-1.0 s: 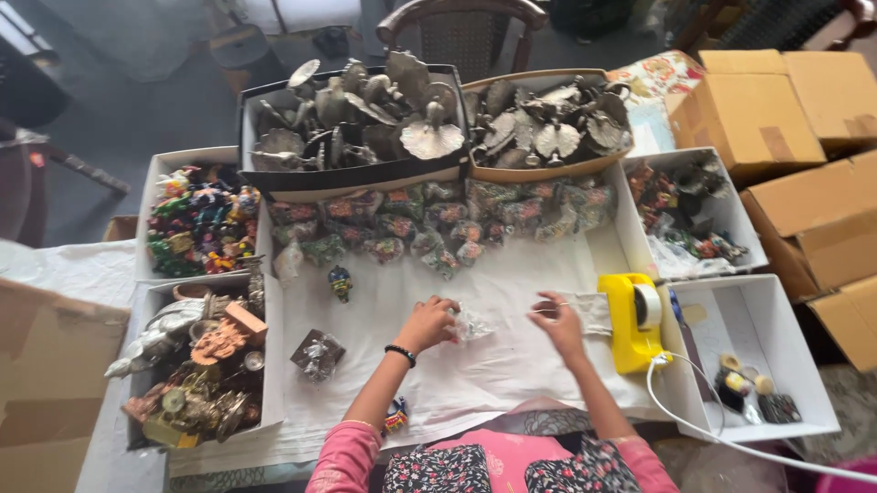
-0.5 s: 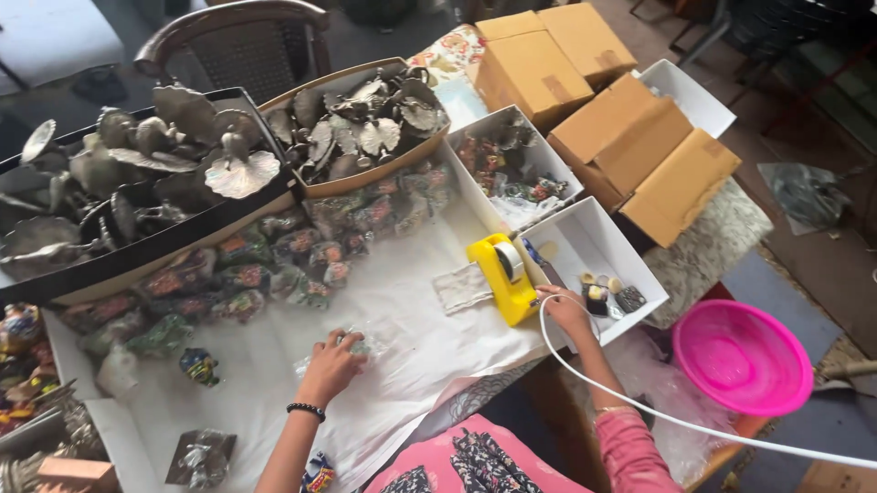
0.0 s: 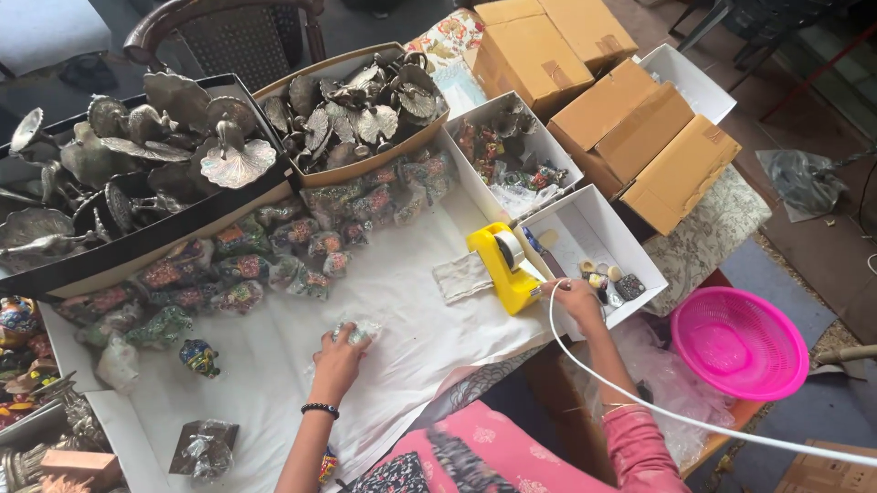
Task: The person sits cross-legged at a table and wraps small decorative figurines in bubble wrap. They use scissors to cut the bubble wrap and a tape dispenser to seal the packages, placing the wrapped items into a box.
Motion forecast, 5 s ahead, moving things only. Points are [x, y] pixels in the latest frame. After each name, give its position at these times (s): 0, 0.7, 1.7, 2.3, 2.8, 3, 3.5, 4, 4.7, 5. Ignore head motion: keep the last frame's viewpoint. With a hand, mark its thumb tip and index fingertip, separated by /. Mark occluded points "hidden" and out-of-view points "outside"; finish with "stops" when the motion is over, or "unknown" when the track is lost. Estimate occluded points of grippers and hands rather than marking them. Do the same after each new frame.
small figurine in clear bubble wrap: [356, 336] [359, 347] [378, 345] [377, 340] [387, 344] [389, 347] [390, 346] [394, 348] [382, 345] [376, 343]
left hand: [360, 356]/[373, 339] [369, 354]/[367, 320] [385, 359]/[372, 317] [393, 354]/[368, 311] [402, 359]/[375, 315] [405, 359]/[375, 317] [406, 362]/[382, 322] [410, 363]/[391, 329] [396, 354]/[366, 323] [391, 356]/[364, 326]
right hand: [541, 289]/[542, 288] [545, 303]/[558, 298] [534, 301]/[546, 300] [517, 338]/[531, 322] [407, 327]/[401, 309] [398, 331]/[395, 303] [395, 352]/[390, 305] [386, 357]/[397, 310] [376, 332]/[385, 299] [385, 312]/[385, 312]

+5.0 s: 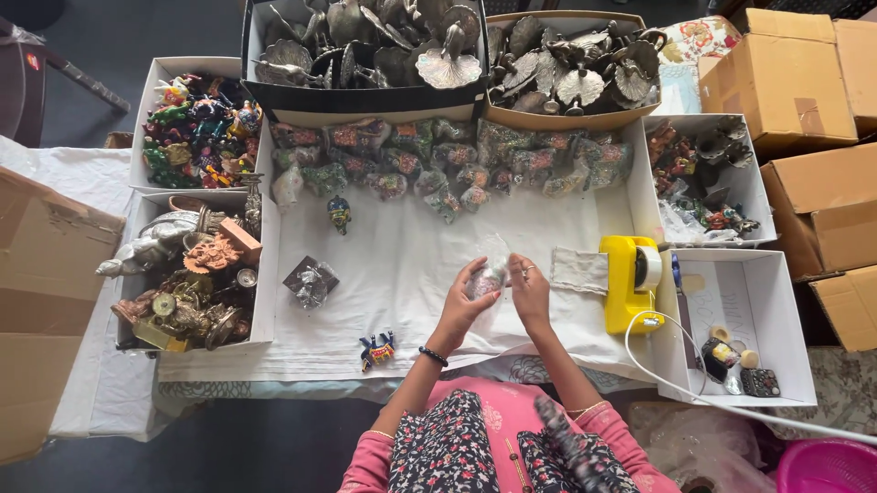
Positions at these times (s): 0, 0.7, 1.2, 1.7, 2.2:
small figurine in clear bubble wrap: [489, 278] [503, 256] [489, 268] [495, 257] [494, 256]
left hand: [497, 295]/[487, 259] [470, 327]/[469, 324] [447, 289]/[459, 266] [459, 289]/[472, 284] [485, 287]/[488, 276]
right hand: [510, 257]/[506, 260] [516, 247]/[515, 247] [507, 245]/[512, 227] [494, 303]/[478, 288] [499, 292]/[498, 286]

